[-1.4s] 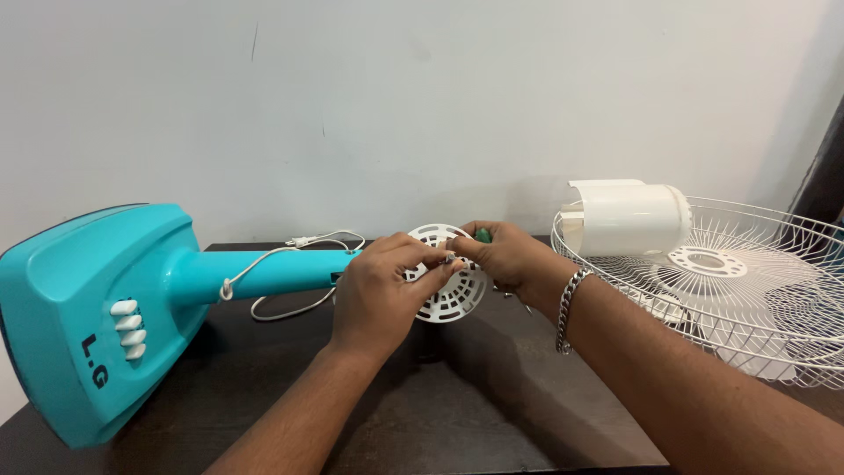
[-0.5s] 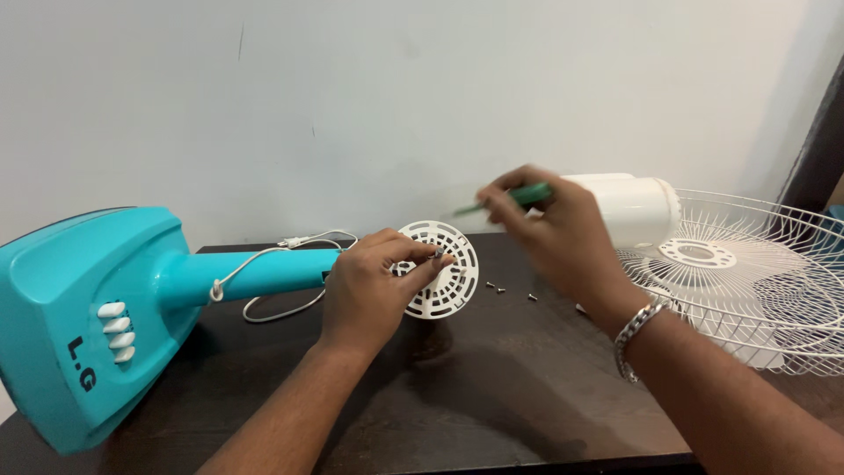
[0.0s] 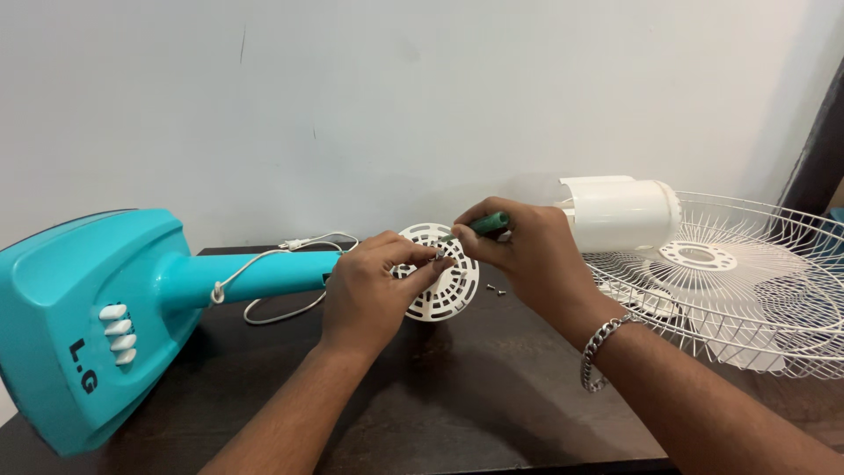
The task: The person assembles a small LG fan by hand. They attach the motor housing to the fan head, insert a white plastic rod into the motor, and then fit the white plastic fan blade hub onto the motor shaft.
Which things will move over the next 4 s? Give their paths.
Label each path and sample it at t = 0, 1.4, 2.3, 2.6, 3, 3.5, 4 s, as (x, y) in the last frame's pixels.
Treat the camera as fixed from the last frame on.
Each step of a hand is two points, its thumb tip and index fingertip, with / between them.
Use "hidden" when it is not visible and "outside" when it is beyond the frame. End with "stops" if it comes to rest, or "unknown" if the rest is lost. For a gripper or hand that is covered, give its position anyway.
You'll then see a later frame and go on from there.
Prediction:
green-handled screwdriver: (483, 226) (475, 230) (471, 229) (473, 227) (471, 227) (441, 240) (448, 230)
right hand: (456, 235)/(462, 228) (448, 245)/(451, 236) (445, 242)/(453, 235) (447, 243)/(455, 235) (445, 241)/(453, 235) (450, 227)/(427, 201) (458, 237)/(434, 196)

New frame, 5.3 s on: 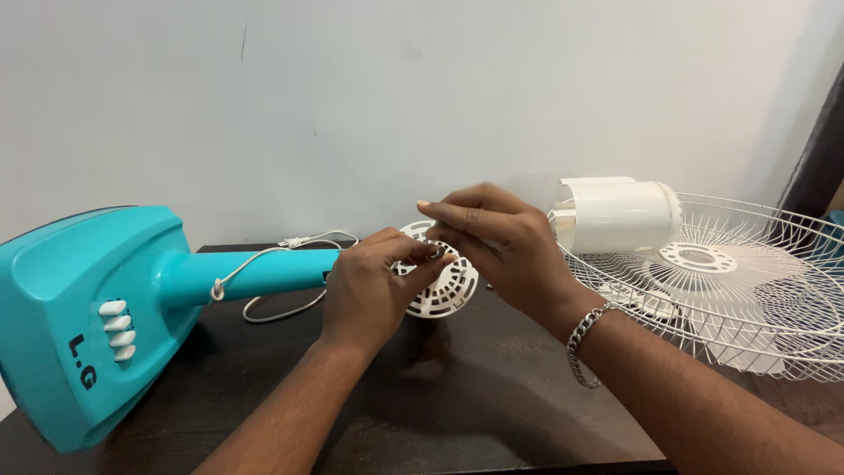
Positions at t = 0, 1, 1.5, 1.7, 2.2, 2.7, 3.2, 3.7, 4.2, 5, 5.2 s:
green-handled screwdriver: hidden (456, 219) (446, 229) (449, 225) (455, 217) (478, 240) (497, 260) (494, 250) (494, 255) (495, 262) (496, 265)
left hand: (449, 262)/(433, 257) (452, 263)/(437, 254) (452, 261)/(435, 254) (450, 265)/(434, 258) (449, 264)/(435, 257) (452, 264)/(437, 258) (451, 261)/(425, 246) (457, 265)/(418, 233) (402, 318)/(417, 238) (407, 313)/(420, 249) (406, 305)/(417, 244)
right hand: (439, 234)/(419, 207) (446, 233)/(432, 191) (451, 231)/(432, 192) (448, 242)/(433, 208) (444, 237)/(436, 191) (521, 162)/(498, 158) (468, 250)/(462, 247) (468, 245)/(460, 245) (468, 245)/(458, 244) (477, 229)/(463, 256) (503, 224)/(469, 243)

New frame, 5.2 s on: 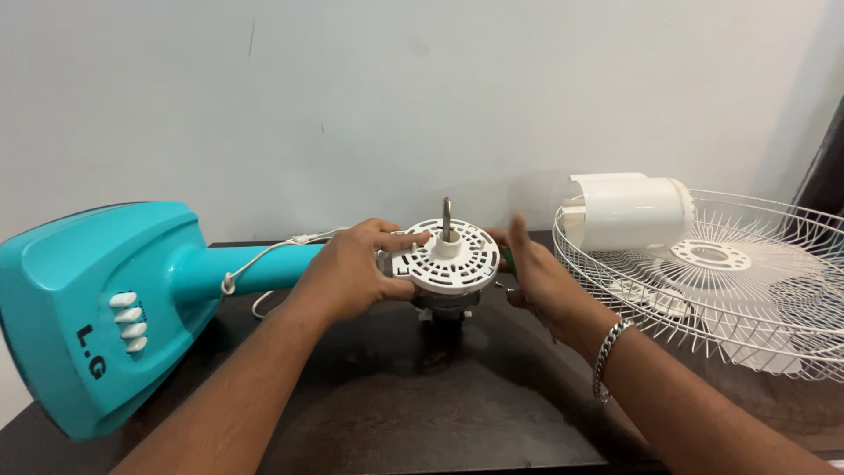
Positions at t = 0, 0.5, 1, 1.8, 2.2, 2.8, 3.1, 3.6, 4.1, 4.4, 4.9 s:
green-handled screwdriver: (508, 259) hidden hidden hidden hidden hidden hidden hidden (551, 270) (546, 277) (537, 288)
left hand: (417, 297)/(428, 237) (450, 317)/(429, 235) (462, 336)/(433, 248) (449, 295)/(434, 248) (471, 265)/(453, 241) (466, 261)/(457, 246) (469, 261)/(464, 238) (469, 260)/(463, 249) (467, 255)/(450, 247) stops
right hand: (515, 216)/(481, 237) (443, 310)/(466, 255) (446, 316)/(469, 259) (447, 318)/(470, 259) (448, 316)/(462, 266) (451, 311)/(463, 270) (453, 313)/(466, 273) (454, 313)/(467, 275) (520, 293)/(536, 262) (548, 294)/(545, 278) (543, 307)/(540, 292)

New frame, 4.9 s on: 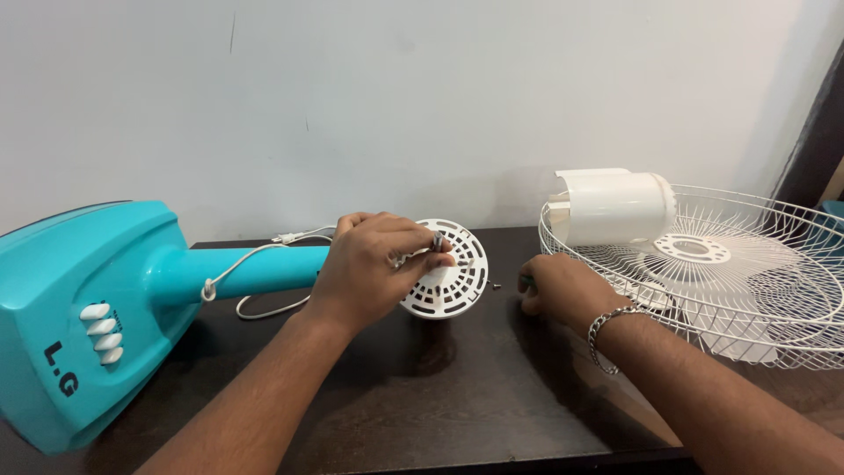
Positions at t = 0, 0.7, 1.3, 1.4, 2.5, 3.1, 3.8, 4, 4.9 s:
green-handled screwdriver: (522, 286) (511, 302) (504, 263) (492, 264) (482, 258) (531, 256) (499, 273) (495, 273) (466, 252)
small metal screw: hidden hidden (460, 268) (444, 280) hidden hidden hidden hidden hidden
left hand: (451, 259)/(438, 252) (449, 255)/(436, 244) (451, 254)/(439, 246) (450, 254)/(439, 239) (448, 260)/(444, 252) (456, 242)/(448, 237) (454, 251)/(440, 247) (454, 250)/(439, 245) (440, 246)/(439, 241)
right hand: (528, 305)/(525, 290) (505, 332)/(501, 318) (461, 277)/(467, 273) (448, 285)/(457, 263) (444, 288)/(469, 273) (549, 207)/(521, 242) (468, 273)/(483, 274) (468, 272)/(487, 277) (448, 257)/(458, 240)

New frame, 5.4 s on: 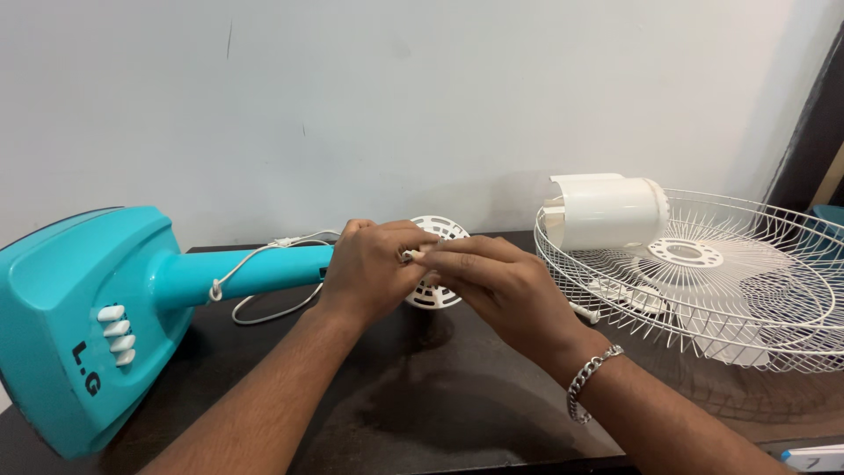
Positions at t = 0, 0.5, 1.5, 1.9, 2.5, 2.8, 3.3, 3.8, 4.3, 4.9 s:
green-handled screwdriver: hidden hidden (447, 270) (447, 272) (447, 271) (447, 270) (444, 253) (441, 235) (439, 264) (447, 247)
left hand: (437, 251)/(439, 245) (445, 259)/(433, 254) (437, 253)/(433, 256) (439, 258)/(435, 257) (428, 261)/(438, 258) (435, 260)/(435, 261) (439, 254)/(434, 250) (428, 240)/(426, 227) (434, 241)/(432, 235) (434, 242)/(434, 235)
right hand: (432, 283)/(418, 253) (449, 268)/(436, 235) (457, 286)/(435, 244) (455, 284)/(435, 243) (441, 294)/(422, 272) (455, 280)/(434, 244) (432, 271)/(407, 235) (424, 249)/(414, 216) (435, 246)/(421, 224) (446, 251)/(439, 229)

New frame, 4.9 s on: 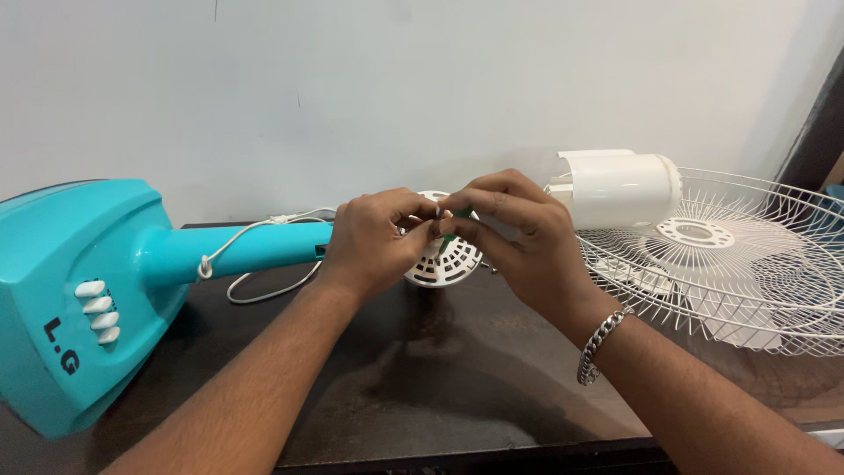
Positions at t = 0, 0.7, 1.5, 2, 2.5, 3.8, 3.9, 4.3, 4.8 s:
green-handled screwdriver: (452, 227) (442, 249) (448, 231) (464, 249) (504, 167) (480, 180) (480, 178) (478, 180) (473, 180)
left hand: (438, 222)/(438, 215) (438, 225)/(436, 221) (433, 224)/(439, 215) (443, 226)/(439, 218) (454, 238)/(423, 232) (455, 241)/(411, 219) (455, 240)/(411, 219) (455, 243)/(415, 231) (453, 241)/(416, 238)
right hand: (451, 231)/(445, 207) (447, 244)/(426, 214) (459, 231)/(445, 206) (446, 273)/(450, 245) (496, 176)/(511, 158) (469, 195)/(477, 158) (468, 194)/(476, 155) (464, 197)/(471, 156) (455, 197)/(471, 163)

